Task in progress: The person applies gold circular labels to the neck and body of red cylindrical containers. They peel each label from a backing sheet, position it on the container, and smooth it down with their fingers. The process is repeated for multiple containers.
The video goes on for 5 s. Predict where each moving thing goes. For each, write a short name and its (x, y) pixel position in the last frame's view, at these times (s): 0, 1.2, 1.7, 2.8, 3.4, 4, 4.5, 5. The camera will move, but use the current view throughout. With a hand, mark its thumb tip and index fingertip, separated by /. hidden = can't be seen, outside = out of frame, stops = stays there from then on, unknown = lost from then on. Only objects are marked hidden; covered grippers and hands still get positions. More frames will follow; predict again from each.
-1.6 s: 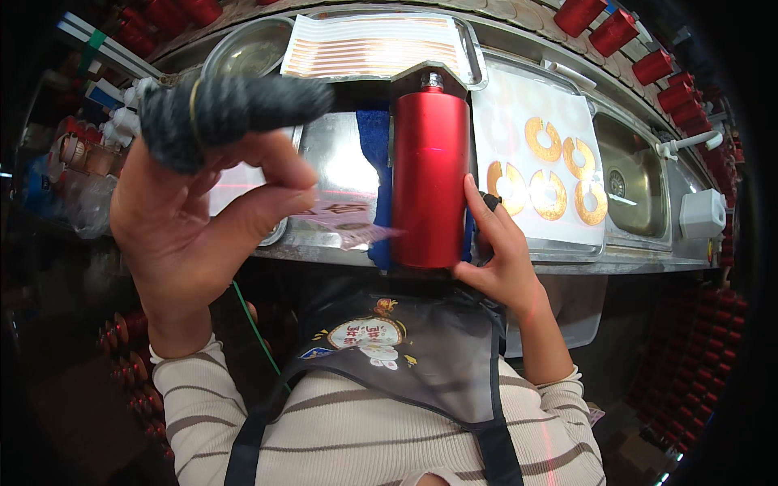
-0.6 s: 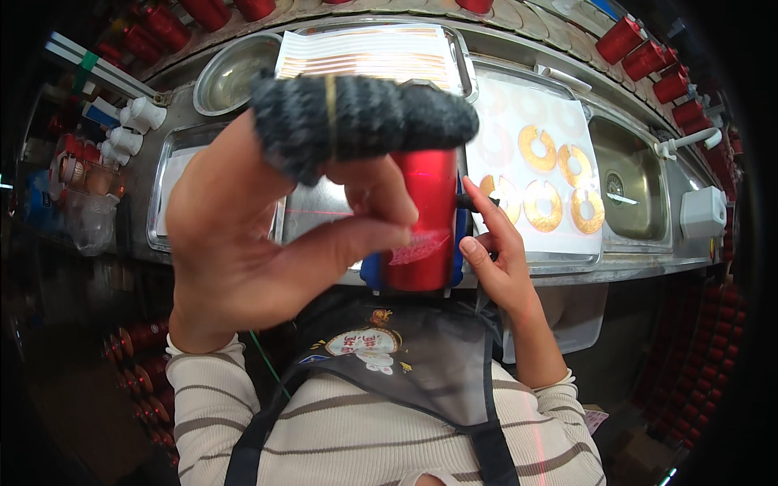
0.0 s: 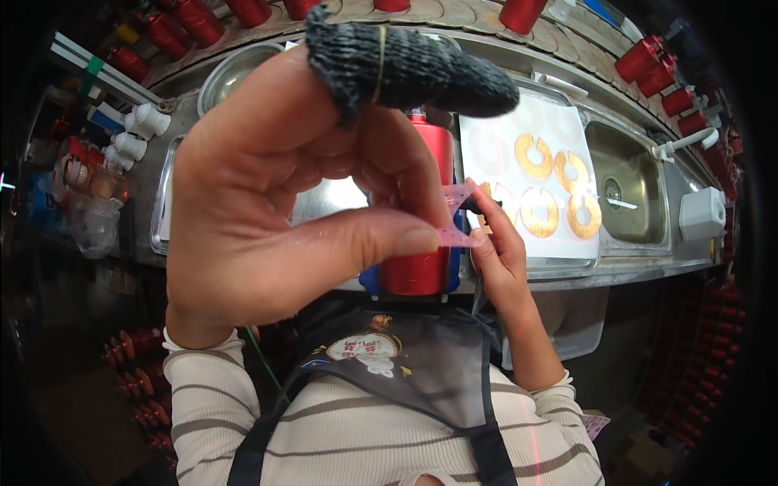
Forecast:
printed gold-lettered label decal: (457, 219) (415, 208) (416, 212) (420, 218) stops
left hand: (396, 238)/(437, 78) (402, 187)/(392, 124) (420, 282)/(412, 191) (421, 289)/(417, 193) (420, 289)/(416, 193) (422, 284)/(414, 186) (415, 275)/(400, 188) (406, 265)/(397, 187)
right hand: (472, 230)/(471, 183) (420, 278)/(426, 210) (423, 259)/(434, 182) (421, 247)/(425, 169) (424, 247)/(431, 170) (423, 241)/(432, 163) (431, 232)/(442, 160) (446, 231)/(446, 168)

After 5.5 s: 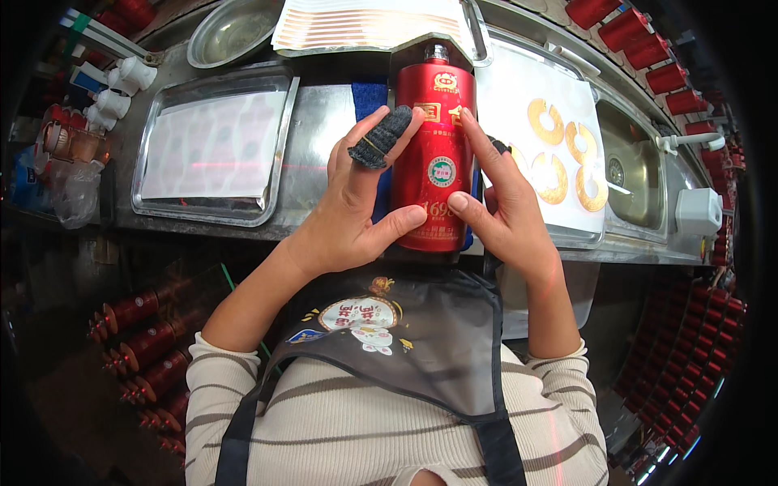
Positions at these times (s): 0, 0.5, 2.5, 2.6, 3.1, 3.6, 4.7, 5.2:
dark blue squeegee card: (491, 260) (497, 273) (429, 251) (432, 286) (478, 239) (509, 122) (522, 108) (396, 277)
right hand: (452, 201)/(465, 121) (462, 218)/(475, 137) (439, 267)/(429, 262) (443, 284)/(449, 266) (476, 220)/(494, 218) (497, 105)/(513, 103) (511, 84)/(526, 90) (417, 275)/(392, 268)

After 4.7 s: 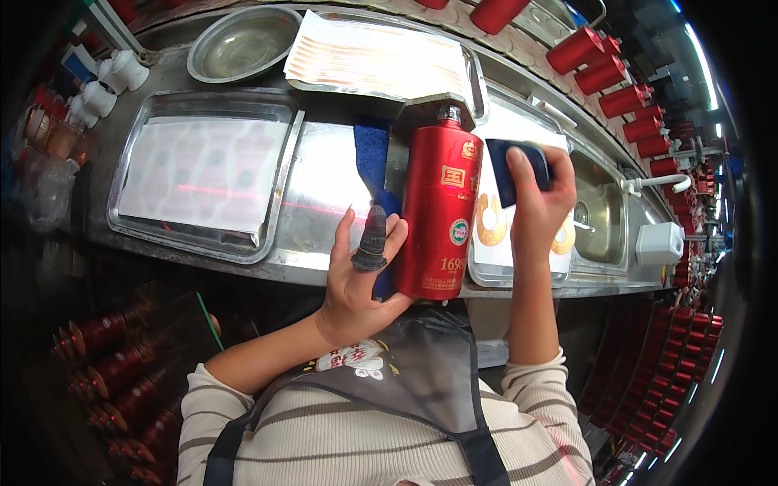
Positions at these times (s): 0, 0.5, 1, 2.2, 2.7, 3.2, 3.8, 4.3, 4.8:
thin gold strip decal: hidden hidden hidden hidden hidden (516, 129) (433, 280) (432, 280) (421, 277)
dark blue squeegee card: (515, 170) (396, 320) (462, 304) (491, 241) (497, 216) (573, 214) (490, 335) (487, 329) hidden
left hand: (412, 283)/(402, 222) (403, 283)/(397, 217) (419, 299)/(422, 239) (290, 49)/(267, 48) (294, 31)/(281, 21) (494, 99)/(487, 58) (385, 270)/(367, 221) (387, 270)/(374, 226) (385, 267)/(374, 233)
right hand: (509, 148)/(520, 154) (412, 317)/(396, 313) (449, 302)/(467, 287) (493, 231)/(501, 217) (514, 193)/(511, 195) (543, 163)/(534, 167) (475, 283)/(480, 289) (475, 279)/(478, 288) (442, 276)/(462, 280)

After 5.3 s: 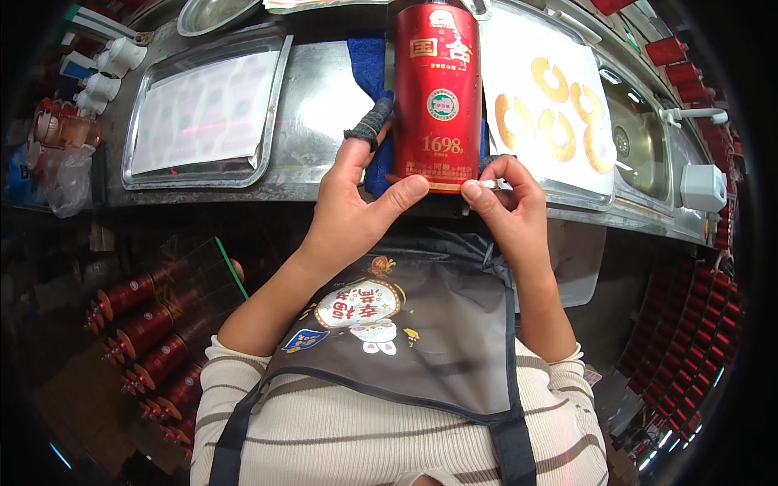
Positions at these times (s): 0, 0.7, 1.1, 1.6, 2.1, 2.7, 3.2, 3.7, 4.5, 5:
dark blue squeegee card: hidden hidden hidden hidden (502, 255) (502, 251) (503, 252) (498, 248) (512, 203) (521, 242)
left hand: (422, 180)/(384, 109) (426, 182)/(389, 112) (425, 183)/(389, 116) (431, 207)/(385, 119) (450, 210)/(409, 128) (410, 179)/(396, 121) (416, 232)/(401, 213) (421, 238)/(403, 201) (439, 201)/(425, 135) (396, 225)/(393, 191)
right hand: (460, 183)/(483, 188) (472, 175)/(482, 186) (471, 179)/(482, 186) (470, 182)/(484, 187) (480, 185)/(492, 174) (483, 180)/(494, 171) (485, 176)/(496, 169) (477, 179)/(490, 171) (477, 197)/(480, 182) (494, 198)/(504, 204)

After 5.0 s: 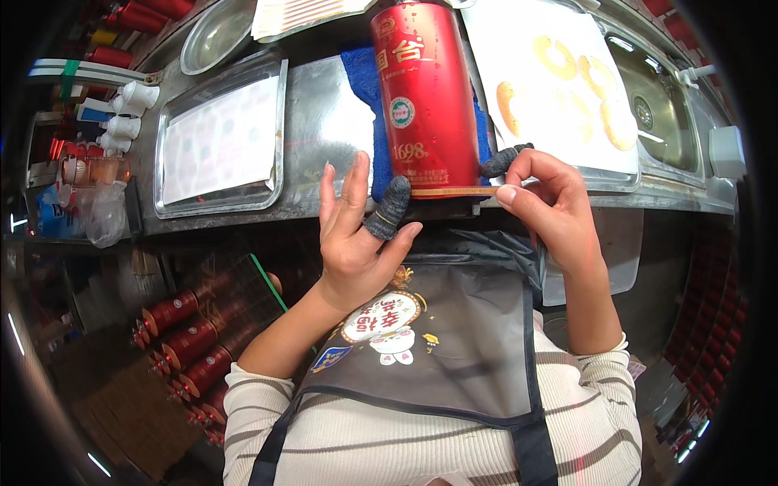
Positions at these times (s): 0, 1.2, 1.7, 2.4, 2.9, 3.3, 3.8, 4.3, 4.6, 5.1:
thin gold strip decal: (447, 192) (446, 193) (447, 193) (449, 194) (475, 188) (443, 196) (450, 193) (470, 189) (455, 191) (446, 193)
dark blue squeegee card: (532, 237) (532, 252) (534, 246) (534, 253) (528, 249) (524, 257) (529, 261) (522, 249) (518, 249) (523, 258)
left hand: (410, 230)/(401, 198) (403, 223)/(394, 196) (458, 210)/(445, 199) (409, 224)/(404, 195) (454, 199)/(462, 163) (405, 226)/(391, 195) (404, 222)/(403, 196) (418, 211)/(448, 187) (441, 194)/(440, 143) (405, 225)/(398, 195)
right hand: (499, 194)/(512, 199) (494, 190)/(500, 191) (497, 184)/(500, 188) (496, 191)/(500, 198) (487, 190)/(490, 195) (483, 192)/(491, 197) (495, 187)/(501, 197) (488, 187)/(492, 190) (480, 186)/(486, 191) (490, 191)/(495, 196)

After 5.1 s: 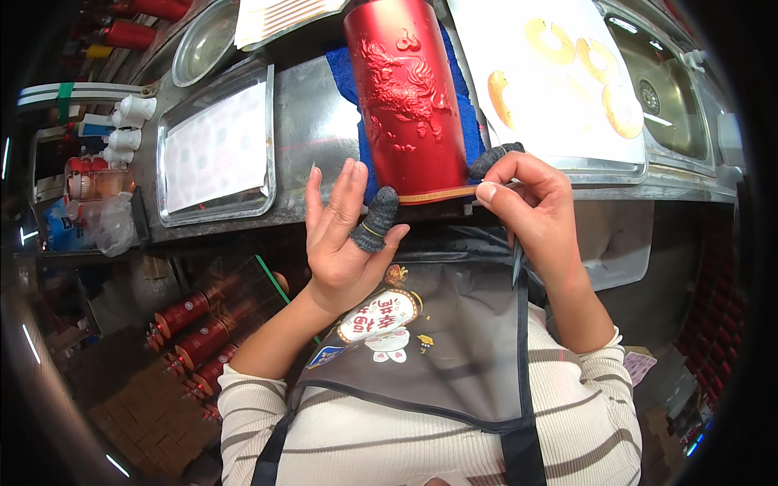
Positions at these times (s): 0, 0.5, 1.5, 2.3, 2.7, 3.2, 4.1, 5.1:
thin gold strip decal: (435, 194) (467, 186) (453, 192) (430, 197) (442, 197) (450, 191) (436, 188) (425, 193)
dark blue squeegee card: (517, 261) (517, 250) (461, 253) (477, 264) (457, 224) (471, 215) (487, 246) (494, 222)
left hand: (398, 226)/(387, 197) (409, 222)/(416, 205) (403, 225)/(394, 183) (427, 202)/(398, 145) (405, 223)/(390, 195) (409, 218)/(407, 193) (432, 213)/(425, 209) (421, 197)/(363, 125)
right hand: (480, 191)/(486, 196) (478, 182)/(483, 189) (426, 187)/(473, 142) (460, 192)/(466, 147) (412, 195)/(452, 130) (436, 191)/(453, 134) (486, 172)/(476, 135) (484, 221)/(475, 203)

